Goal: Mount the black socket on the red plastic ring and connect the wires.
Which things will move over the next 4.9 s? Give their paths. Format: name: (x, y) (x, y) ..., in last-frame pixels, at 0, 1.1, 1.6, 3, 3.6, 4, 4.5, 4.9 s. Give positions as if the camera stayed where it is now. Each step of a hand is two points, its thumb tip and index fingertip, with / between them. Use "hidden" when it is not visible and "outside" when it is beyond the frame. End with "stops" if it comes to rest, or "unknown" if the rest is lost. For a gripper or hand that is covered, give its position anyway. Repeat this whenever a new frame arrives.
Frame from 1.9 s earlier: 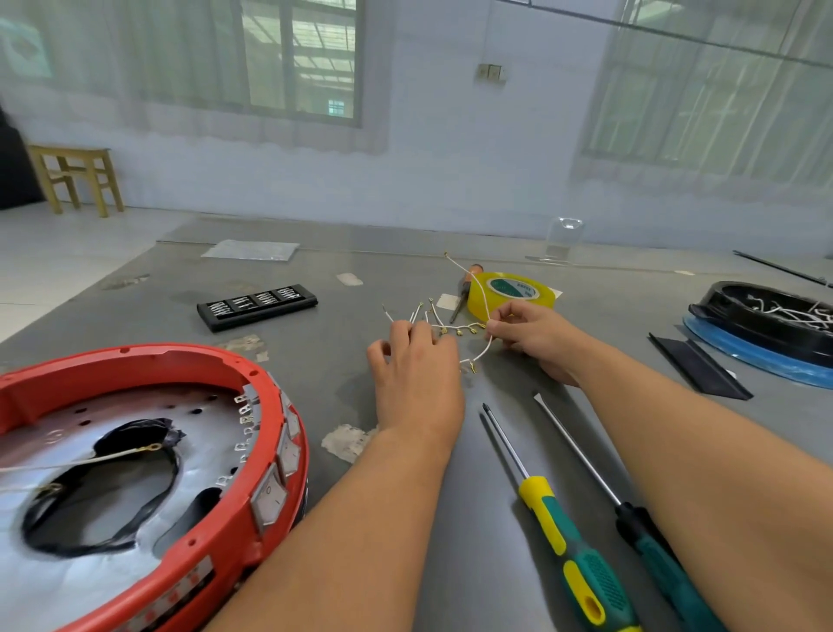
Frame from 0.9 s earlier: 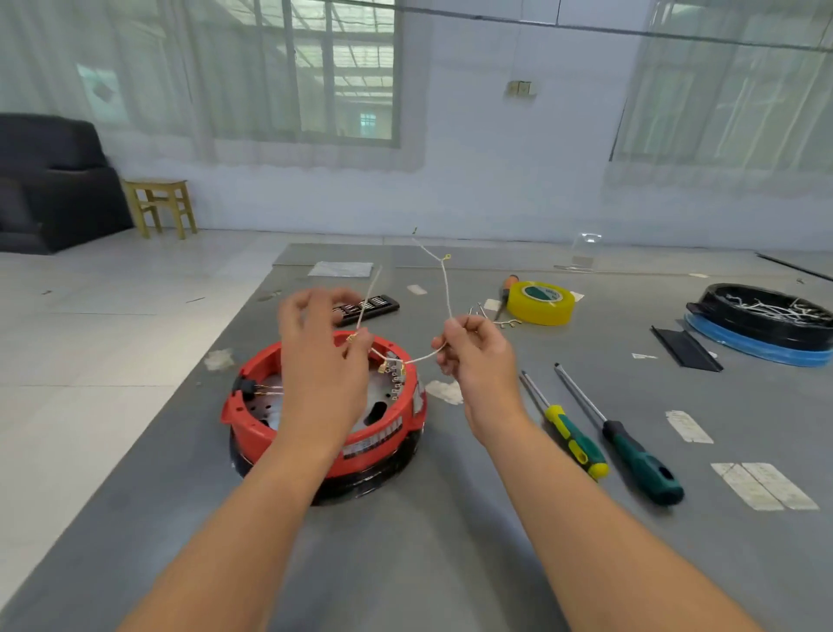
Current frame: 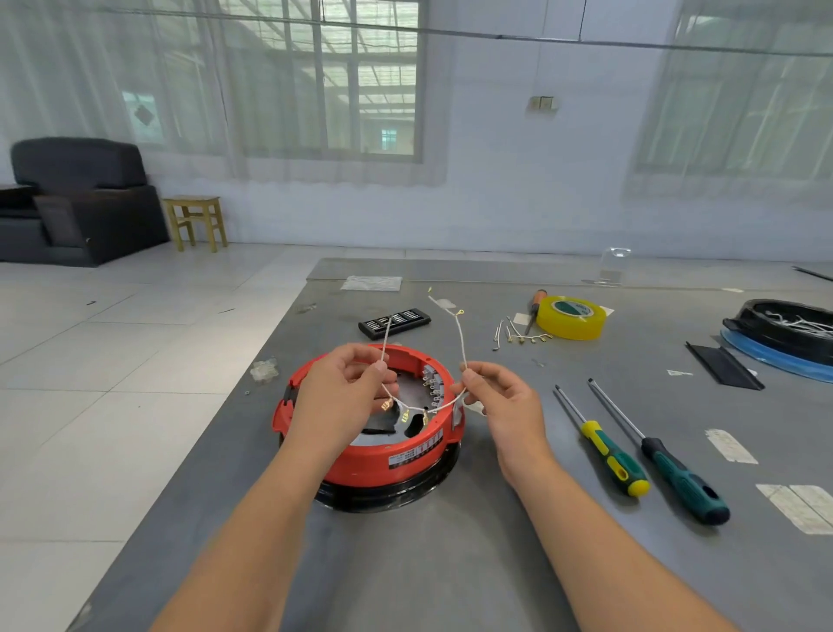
white wire harness with brass terminals: (463, 387) (464, 422) (481, 431) (450, 370) (452, 368) (453, 368) (436, 370) (378, 347)
left hand: (376, 365)/(380, 355) (354, 317)/(373, 329) (395, 375)/(401, 366) (356, 357)/(358, 362) (339, 374)/(352, 363) (331, 379)/(353, 363) (348, 380)/(345, 367) (333, 381)/(334, 367)
right hand: (464, 373)/(462, 368) (439, 386)/(437, 386) (441, 390)/(439, 390) (447, 383)/(437, 380) (456, 380)/(443, 362) (458, 377)/(447, 361) (444, 376)/(436, 361) (375, 382)/(365, 368)

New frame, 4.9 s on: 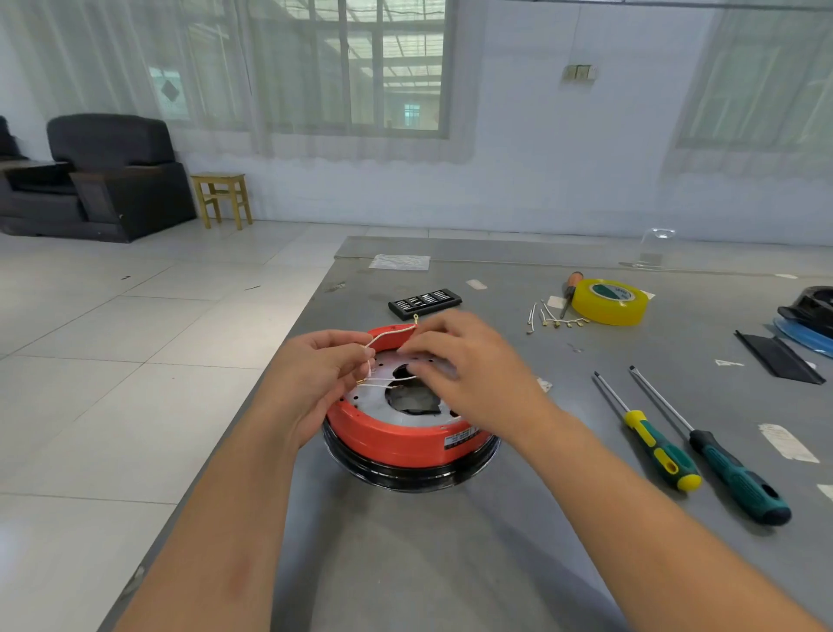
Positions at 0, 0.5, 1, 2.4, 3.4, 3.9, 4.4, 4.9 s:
white wire harness with brass terminals: (416, 327) (414, 325) (373, 366) (360, 380) stops
left hand: (370, 360)/(371, 346) (366, 365)/(372, 346) (303, 337)/(315, 332) (322, 367)/(337, 349) stops
right hand: (415, 363)/(404, 348) (369, 376)/(361, 375) (369, 364)/(367, 366) (361, 376)/(360, 375) (360, 374)/(359, 372) stops

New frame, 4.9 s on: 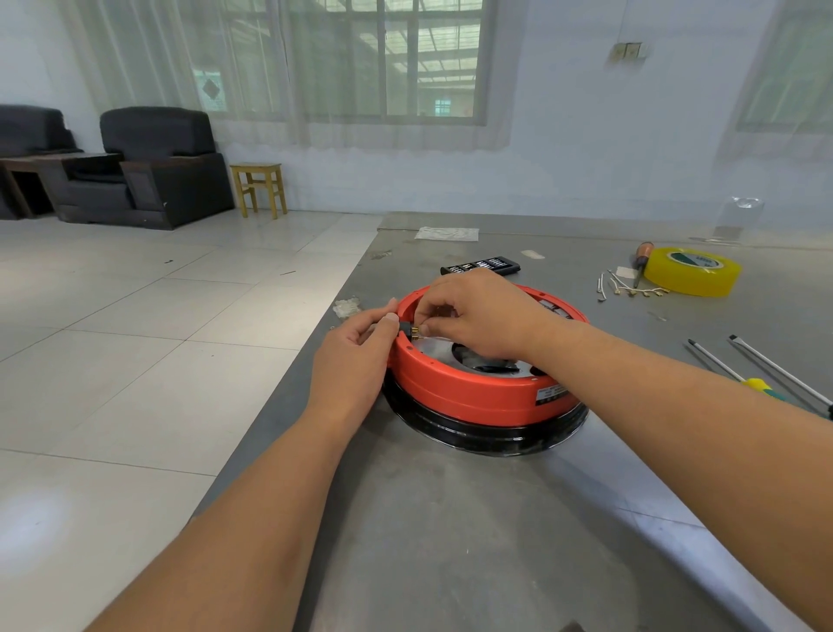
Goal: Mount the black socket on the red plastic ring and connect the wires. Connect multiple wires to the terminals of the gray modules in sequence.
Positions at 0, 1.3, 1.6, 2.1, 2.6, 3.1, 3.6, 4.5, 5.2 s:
white wire harness with brass terminals: (420, 332) (552, 319) (545, 321) (564, 304) (562, 309) (542, 310) (595, 289) (632, 279) (632, 284)
red plastic ring housing with black base: (485, 365) (498, 338) (490, 337) (498, 301) (504, 269) (485, 266) (521, 275) (536, 282) (539, 282)
left hand: (388, 312)/(401, 299) (463, 322)/(417, 294) (461, 300)/(369, 290) (506, 334)/(462, 329) (456, 321)/(440, 311) (492, 375)/(431, 317) (501, 382)/(444, 319) stops
right hand: (421, 323)/(419, 327) (596, 283)/(554, 298) (572, 308)/(569, 309) (586, 305)/(593, 306) (552, 347)/(549, 324) (525, 342)/(567, 300) (511, 342)/(505, 347) (546, 341)/(544, 343) (548, 351)/(546, 356)

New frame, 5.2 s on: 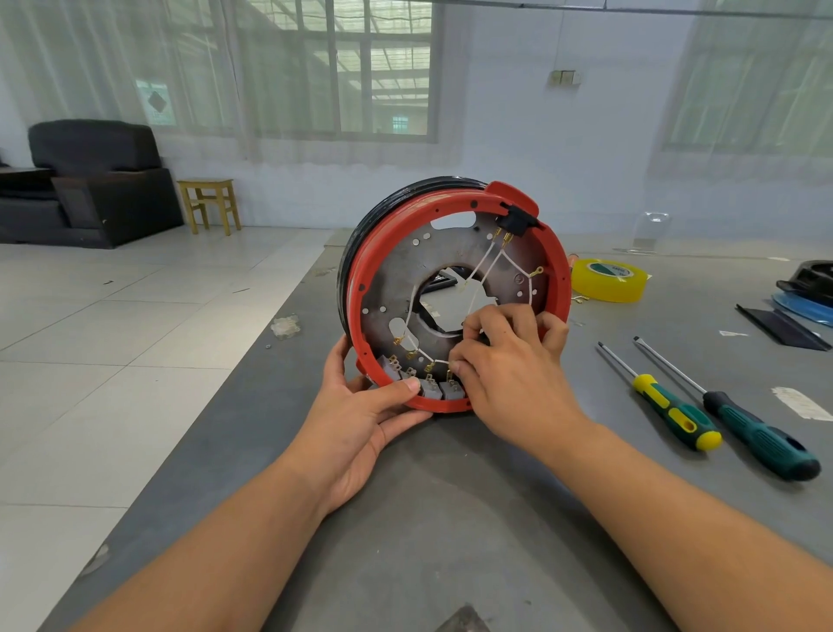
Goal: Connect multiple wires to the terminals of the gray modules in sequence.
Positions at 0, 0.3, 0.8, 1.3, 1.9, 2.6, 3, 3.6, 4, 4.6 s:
white wire harness with brass terminals: (531, 296) (530, 297) (531, 300) (536, 305) (535, 309) (532, 308) (534, 315) (529, 321) stops
left hand: (419, 393)/(369, 327) (420, 393)/(370, 327) (421, 393)/(367, 325) (424, 395)/(371, 326) (422, 394)/(369, 329) (418, 378)/(406, 350) stops
right hand: (463, 359)/(463, 363) (464, 360)/(464, 365) (464, 358)/(463, 364) (460, 364)/(462, 368) (462, 368)/(462, 374) (448, 352)/(443, 354) (439, 355)/(435, 355) stops

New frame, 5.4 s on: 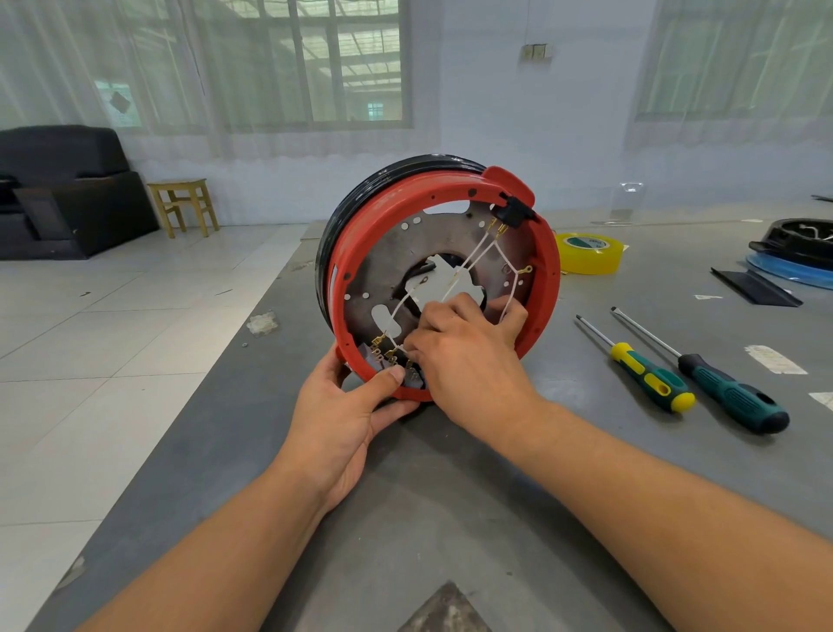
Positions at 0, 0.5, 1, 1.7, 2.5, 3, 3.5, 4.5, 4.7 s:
white wire harness with brass terminals: (506, 308) (507, 308) (513, 327) (507, 330) (508, 332) (509, 331) (512, 334) (512, 327) (510, 325)
left hand: (400, 373)/(389, 341) (401, 370)/(384, 334) (400, 363)/(372, 326) (388, 377)/(378, 348) (391, 379)/(378, 351) (392, 383)/(378, 352) (390, 383)/(377, 351) (382, 375)/(377, 353) (380, 380)/(376, 357)
right hand: (432, 356)/(422, 353) (420, 342)/(412, 343) (410, 338)/(408, 335) (413, 339)/(404, 344) (427, 347)/(408, 341) (415, 343)/(411, 345) (405, 337)/(398, 338) (396, 340)/(401, 344) (399, 339)/(403, 345)

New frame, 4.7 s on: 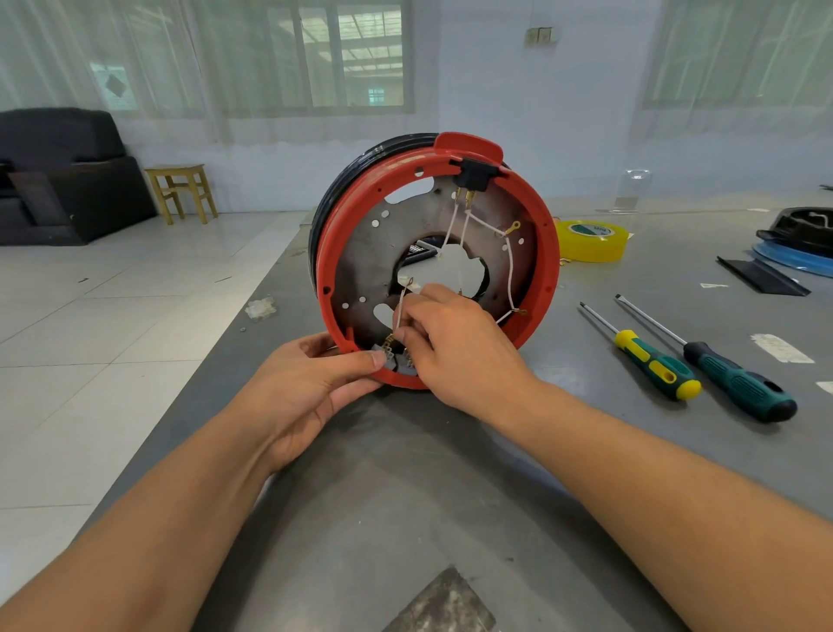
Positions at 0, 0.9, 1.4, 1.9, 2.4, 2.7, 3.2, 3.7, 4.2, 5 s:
white wire harness with brass terminals: (514, 310) (513, 308) (516, 306) (519, 302) (514, 298) (488, 283) (487, 276) (491, 278) (487, 276) (465, 299)
red plastic ring housing with black base: (436, 262) (434, 262) (434, 262) (437, 261) (434, 259) (407, 256) stops
left hand: (380, 364)/(376, 342) (383, 371)/(377, 346) (385, 375)/(379, 352) (387, 370)/(381, 346) (386, 367)/(377, 341) (375, 357)/(367, 340) (375, 354)/(371, 345) (383, 356)/(377, 342) (376, 350)/(369, 340) (377, 345)/(371, 342)
right hand: (400, 323)/(404, 330) (400, 322)/(398, 329) (395, 323)/(400, 334) (396, 326)/(401, 338) (402, 327)/(400, 328) (389, 384)/(393, 331) (398, 376)/(390, 323) (400, 387)/(374, 305) (414, 382)/(394, 299) (419, 344)/(440, 277)

